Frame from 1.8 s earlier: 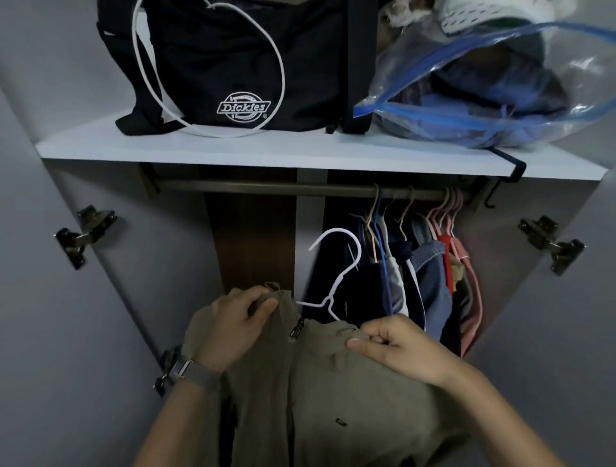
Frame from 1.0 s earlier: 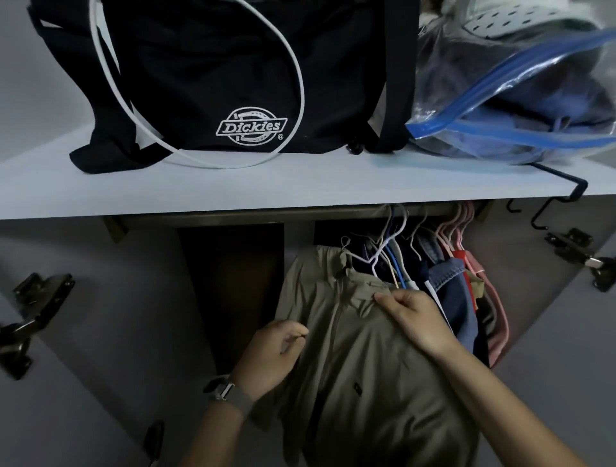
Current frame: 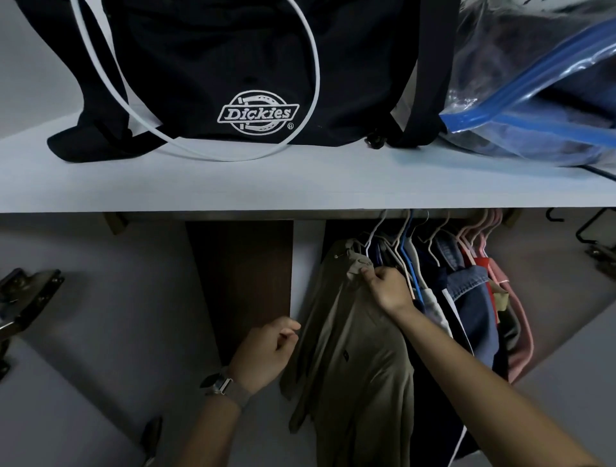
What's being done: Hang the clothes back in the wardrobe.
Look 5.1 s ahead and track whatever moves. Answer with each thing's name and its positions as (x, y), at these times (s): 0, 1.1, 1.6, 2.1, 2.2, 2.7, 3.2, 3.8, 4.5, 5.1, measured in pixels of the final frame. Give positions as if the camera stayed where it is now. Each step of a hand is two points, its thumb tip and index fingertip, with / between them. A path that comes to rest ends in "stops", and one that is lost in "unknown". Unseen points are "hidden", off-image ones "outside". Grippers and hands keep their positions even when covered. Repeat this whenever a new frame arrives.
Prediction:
olive zip jacket on white hanger: (356, 366) (355, 358) (367, 358) (367, 358) (367, 358) (367, 358) hidden hidden hidden hidden
left hand: (294, 332)/(301, 323) (313, 338)/(319, 330) (329, 341)/(332, 331) (422, 451)/(429, 444) outside outside unknown
right hand: (364, 268)/(373, 288) (368, 271)/(374, 279) (388, 332)/(396, 320) outside outside unknown

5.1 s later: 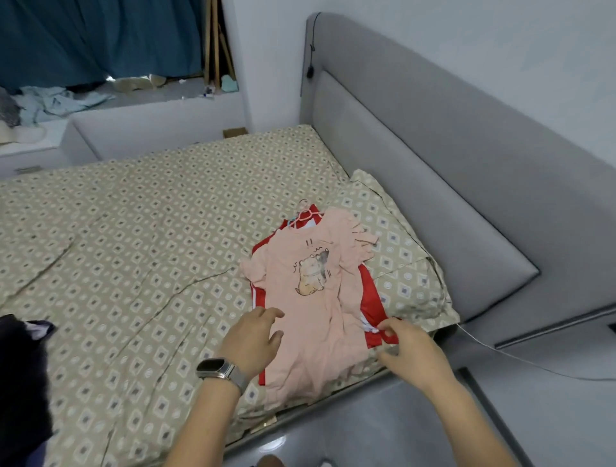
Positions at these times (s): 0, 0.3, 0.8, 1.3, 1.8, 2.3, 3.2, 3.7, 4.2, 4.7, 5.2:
pink cat T-shirt on pink hanger: (310, 294) (310, 294) (310, 294) (310, 294) (310, 294) (317, 292) (324, 302) (329, 300) (327, 303) (327, 303) (331, 307)
red and white jacket on blue hanger: (371, 303) (371, 303) (371, 303) (371, 303) (371, 303) (371, 303) (371, 303) (371, 303) (371, 303) (295, 264) (290, 270)
left hand: (281, 324)/(285, 305) (292, 293)/(293, 278) (288, 247)/(290, 237) (307, 223)/(305, 217) (302, 227)/(297, 223) (295, 241)/(290, 237) (285, 232)/(282, 236) (292, 230)/(291, 235) (291, 231)/(290, 243) (285, 233)/(281, 250) (283, 244)/(282, 262)
right hand: (378, 350)/(376, 326) (378, 312)/(376, 294) (362, 268)/(361, 254) (357, 233)/(352, 226) (340, 223)/(338, 215) (325, 218)/(330, 210) (325, 218)/(338, 220) (332, 207)/(342, 226) (314, 220)/(317, 215) (305, 228)/(308, 224) (307, 233)/(314, 239)

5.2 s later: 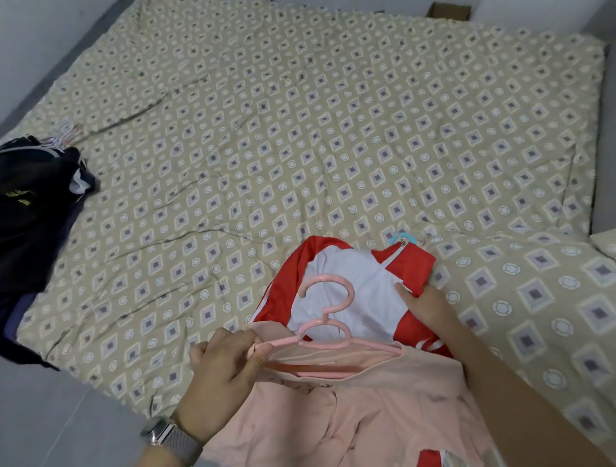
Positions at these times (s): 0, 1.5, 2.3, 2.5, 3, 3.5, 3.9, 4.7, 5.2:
pink cat T-shirt on pink hanger: (342, 419) outside hidden hidden hidden hidden hidden hidden hidden

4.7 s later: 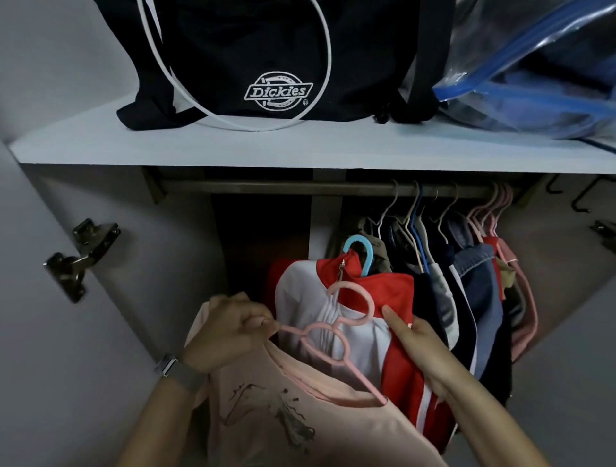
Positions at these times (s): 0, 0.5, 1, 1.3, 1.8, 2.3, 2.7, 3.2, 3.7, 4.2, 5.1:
olive zip jacket on white hanger: (371, 246) (371, 246) (371, 246) (371, 246) (371, 246) (371, 246) (371, 246) (371, 246) (371, 246) (371, 246) (470, 334)
pink cat T-shirt on pink hanger: (298, 419) (299, 390) (300, 386) (296, 387) (300, 378) (319, 371) (319, 325) (320, 327) (325, 321) (344, 312) (391, 308)
red and white jacket on blue hanger: (351, 332) (359, 285) (357, 283) (353, 280) (347, 267) (347, 267) (347, 267) (347, 267) (347, 267) (386, 294) (454, 279)
left hand: (277, 326)/(276, 332) (280, 279)/(284, 279) (288, 281)/(285, 289) (282, 285)/(282, 293) (290, 267)/(288, 276) (290, 278)/(289, 258) (270, 292)/(273, 282) (273, 315)/(280, 303) (307, 298)/(315, 285) (389, 238)/(353, 203) (445, 243)/(431, 231)
right hand: (381, 306)/(375, 304) (381, 249)/(383, 249) (372, 257)/(376, 263) (360, 269)/(373, 260) (369, 323)/(380, 344) (356, 301)/(370, 331) (349, 240)/(347, 259) (344, 241)/(335, 256) (361, 257)/(358, 235) (401, 239)/(414, 218) (462, 252)/(455, 229)

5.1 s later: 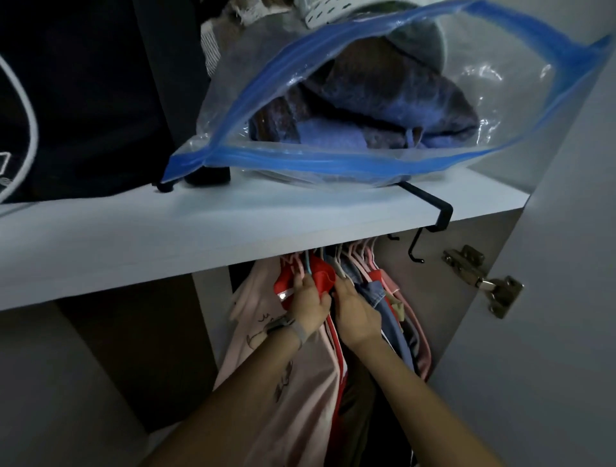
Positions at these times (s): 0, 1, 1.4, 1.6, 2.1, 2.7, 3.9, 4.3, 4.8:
olive zip jacket on white hanger: (356, 404) (343, 463) stops
pink cat T-shirt on pink hanger: (284, 376) (268, 384) stops
red and white jacket on blue hanger: (332, 337) (315, 356) stops
left hand: (323, 290)/(310, 276) (299, 448)/(302, 436) outside outside unknown
right hand: (342, 297)/(332, 271) outside/(366, 428) outside outside unknown

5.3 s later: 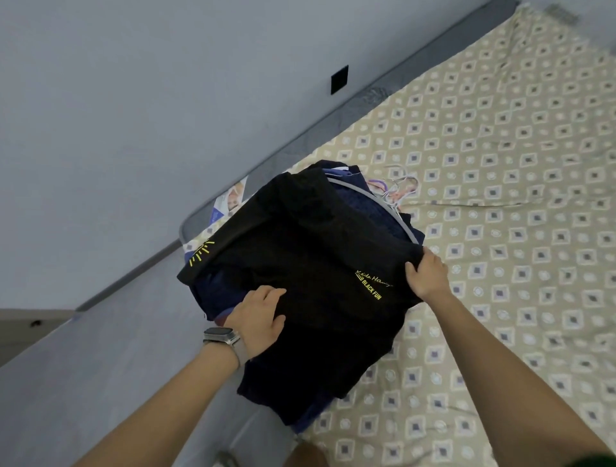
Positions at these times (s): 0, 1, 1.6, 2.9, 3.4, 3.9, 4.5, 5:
black garment with yellow print on gray hanger: (318, 274) (293, 296) outside hidden hidden hidden hidden hidden
left hand: (286, 311)/(285, 283) (220, 311)/(216, 284) outside unknown
right hand: (407, 264)/(423, 254) (356, 256)/(371, 279) outside unknown

